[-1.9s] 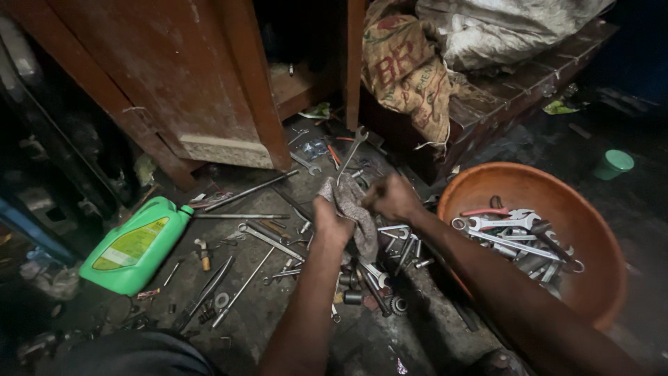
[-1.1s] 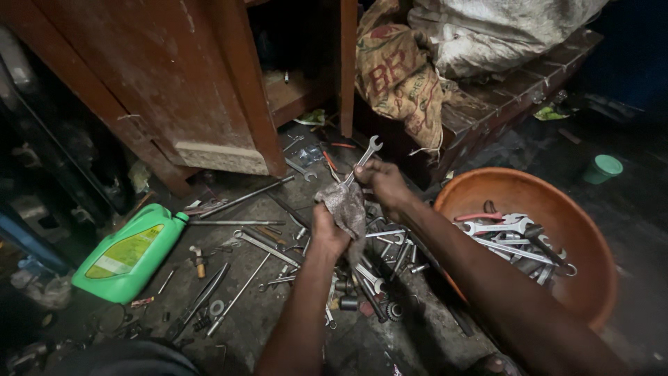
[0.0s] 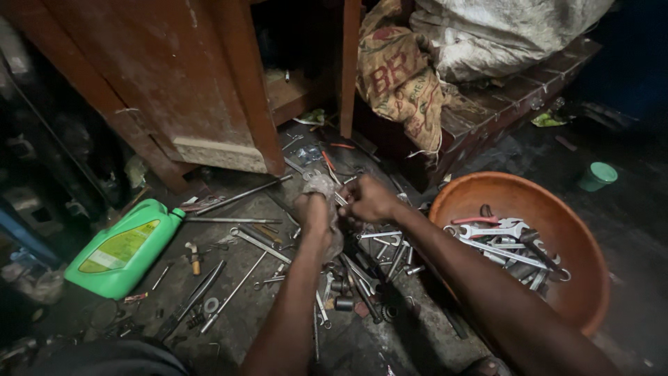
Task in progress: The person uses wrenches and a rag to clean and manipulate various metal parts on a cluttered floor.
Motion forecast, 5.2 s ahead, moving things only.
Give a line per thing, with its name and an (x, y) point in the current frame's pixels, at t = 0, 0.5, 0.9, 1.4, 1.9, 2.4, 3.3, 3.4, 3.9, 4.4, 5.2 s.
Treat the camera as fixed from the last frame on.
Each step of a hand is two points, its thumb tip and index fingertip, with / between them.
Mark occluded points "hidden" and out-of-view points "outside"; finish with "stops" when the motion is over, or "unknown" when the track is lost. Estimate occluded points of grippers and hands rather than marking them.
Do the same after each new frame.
grey cleaning rag: (322, 204) (315, 199) (321, 208) (320, 223) (332, 213) (310, 208) (318, 203) (317, 201) (315, 203) (340, 214) (341, 217)
silver open-end wrench: (336, 195) (332, 197) (343, 189) (348, 189) (354, 190) (432, 165) hidden hidden hidden hidden hidden
small metal tool with thin crossbar: hidden hidden hidden hidden hidden hidden hidden hidden hidden (371, 185) (345, 201)
left hand: (321, 184)/(332, 186) (308, 179)/(319, 181) (317, 190)/(319, 199) (305, 198)/(314, 193) (330, 207)/(333, 199) (283, 174)/(298, 174) (305, 180)/(318, 175) (304, 181)/(316, 175) (302, 187)/(317, 181) (332, 191)/(347, 192) (335, 188)/(343, 186)
right hand: (342, 212)/(342, 204) (346, 210)/(349, 204) (369, 201)/(366, 195) (377, 197)/(376, 195) (364, 193)/(361, 189) (443, 174)/(443, 170) (400, 221)/(392, 209) (395, 216)/(393, 211) (389, 219)/(391, 221) (372, 189)/(369, 184) (354, 188)/(362, 186)

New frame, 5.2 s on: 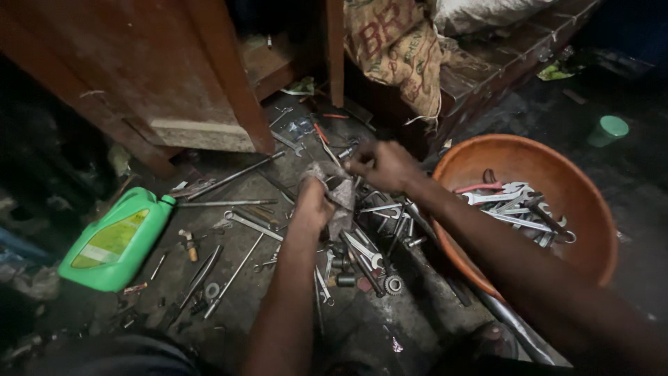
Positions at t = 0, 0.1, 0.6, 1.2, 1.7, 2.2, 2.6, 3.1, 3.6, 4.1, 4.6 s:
grey cleaning rag: (334, 196) (331, 189) (333, 199) (325, 199) (331, 194) (338, 191) (326, 189) (323, 187) (322, 185) (284, 202) (292, 189)
small metal tool with thin crossbar: (336, 180) (331, 181) (324, 187) (322, 187) (323, 172) (325, 168) (331, 178) (327, 172) (328, 180) (312, 199) (332, 161)
left hand: (325, 166)/(334, 163) (318, 168)/(332, 166) (313, 171)/(331, 173) (304, 172)/(322, 166) (322, 172)/(331, 169) (325, 172)/(336, 170) (320, 167)/(329, 165) (314, 171)/(323, 164) (301, 168)/(321, 164) (251, 174)/(272, 164) (287, 165)/(309, 169)
right hand: (344, 166)/(353, 163) (340, 172)/(347, 168) (336, 178)/(339, 183) (323, 173)/(324, 171) (333, 178)/(333, 173) (351, 165)/(341, 159) (337, 171)/(334, 164) (335, 165)/(330, 166) (333, 179)/(328, 175) (316, 198)/(312, 196) (332, 155)/(330, 149)

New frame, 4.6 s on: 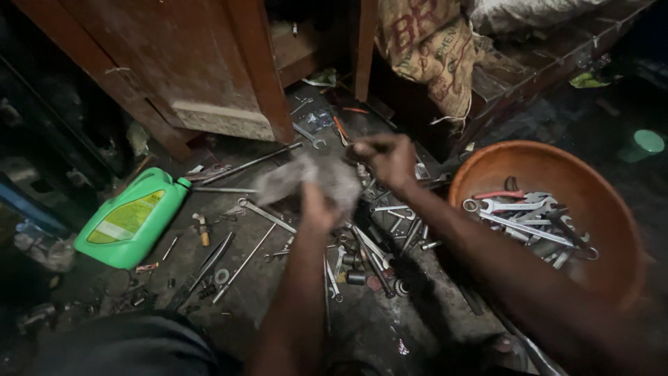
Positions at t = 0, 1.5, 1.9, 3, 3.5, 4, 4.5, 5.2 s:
grey cleaning rag: (313, 182) (345, 179) (359, 171) (338, 166) (308, 185) (304, 185) (284, 182) (262, 189)
small metal tool with thin crossbar: (357, 157) (361, 152) (384, 144) (376, 138) (481, 154) (484, 180) (487, 205) (487, 205)
left hand: (310, 157)/(332, 162) (319, 146)/(342, 149) (361, 158)/(364, 150) (340, 172)/(340, 166) (290, 148)/(312, 147) (297, 150)/(309, 150) (276, 162)/(286, 159) (244, 168)/(258, 165)
right hand: (357, 150)/(356, 144) (360, 154)/(368, 173) (388, 130)/(378, 146) (377, 124)/(379, 127) (469, 158)/(477, 157) (400, 178)/(410, 173) (373, 198)/(377, 189) (340, 217)/(342, 205)

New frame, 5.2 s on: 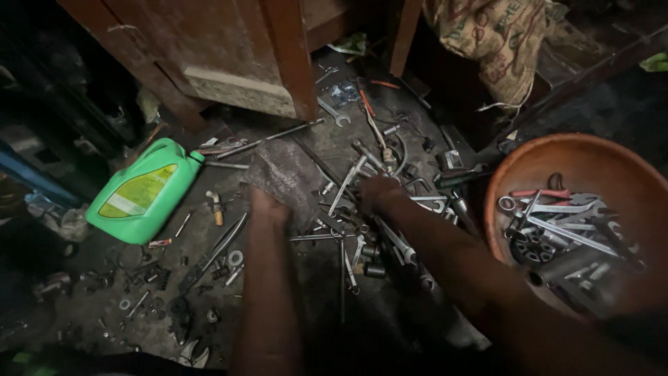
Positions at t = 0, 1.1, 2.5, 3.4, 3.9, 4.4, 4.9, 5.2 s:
grey cleaning rag: (282, 178) (391, 152) (291, 204) (303, 240) (302, 227) (314, 223) (322, 212) (330, 214)
long steel rod with socket head: (322, 169) (414, 136) (372, 160) (367, 172) (366, 166) (384, 150) (395, 145) (393, 149)
left hand: (262, 152)/(278, 149) (428, 143)/(427, 134) (301, 205)/(298, 198) (293, 202)/(313, 211) (293, 217)/(293, 214) (299, 201)/(301, 198) (313, 191)/(322, 192) (321, 194)/(317, 192)
right hand: (363, 210)/(365, 196) (414, 137)/(422, 135) (428, 111)/(414, 125) (455, 82)/(441, 119) (402, 101)/(392, 112) (404, 107)/(394, 104) (417, 101)/(411, 102) (421, 102)/(410, 103)

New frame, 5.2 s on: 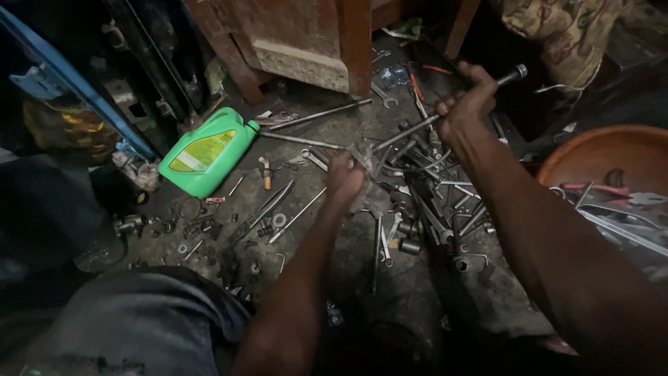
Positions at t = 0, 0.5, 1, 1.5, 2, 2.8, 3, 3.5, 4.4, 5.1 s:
grey cleaning rag: (367, 180) (365, 192) (366, 182) (343, 182) (359, 173) (356, 179) (355, 165) (345, 153) (334, 159) (319, 151)
long steel rod with socket head: (438, 115) (432, 106) (433, 109) (460, 86) (452, 118) (449, 127) (448, 128) (583, 148) (620, 226) (620, 226)
left hand: (362, 159)/(357, 157) (359, 156)/(375, 162) (364, 153)/(367, 163) (316, 149)/(338, 148) (344, 136)/(352, 138) (350, 135)/(343, 145) (347, 130)/(347, 136) (325, 126)/(346, 126) (309, 125)/(342, 110) (319, 116)/(333, 108)
right hand: (473, 68)/(461, 70) (456, 54)/(446, 59) (427, 86)/(430, 88) (434, 79)/(425, 90) (402, 139)/(406, 145) (408, 136)/(398, 134) (421, 136)/(413, 133) (559, 139)/(578, 138) (445, 169)/(461, 157) (407, 186)/(414, 181)

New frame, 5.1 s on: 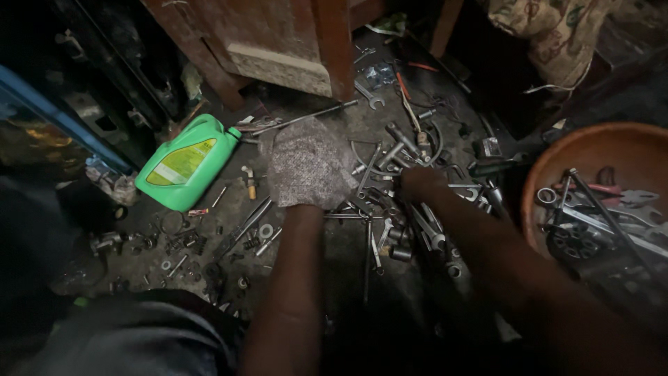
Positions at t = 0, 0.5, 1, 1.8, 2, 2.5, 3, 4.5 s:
grey cleaning rag: (307, 165) (310, 170) (393, 184) (404, 193) (388, 186) (370, 166) (363, 157) (320, 127)
long dark steel bar: (417, 232) (419, 198) (414, 120) (407, 168) (413, 167) (417, 162) (391, 168) (402, 132)
left hand: (305, 128)/(319, 119) (317, 135)/(324, 132) (402, 184)/(406, 185) (370, 152)/(402, 158) (359, 154)/(388, 148) (360, 150)/(375, 148) (370, 144)/(380, 142) (312, 101)/(326, 95)
right hand: (400, 194)/(407, 188) (413, 175)/(423, 175) (415, 86)/(427, 95) (405, 183)/(411, 178) (417, 175)/(424, 167) (434, 161)/(433, 155) (397, 182)/(401, 166) (446, 148)/(455, 141)

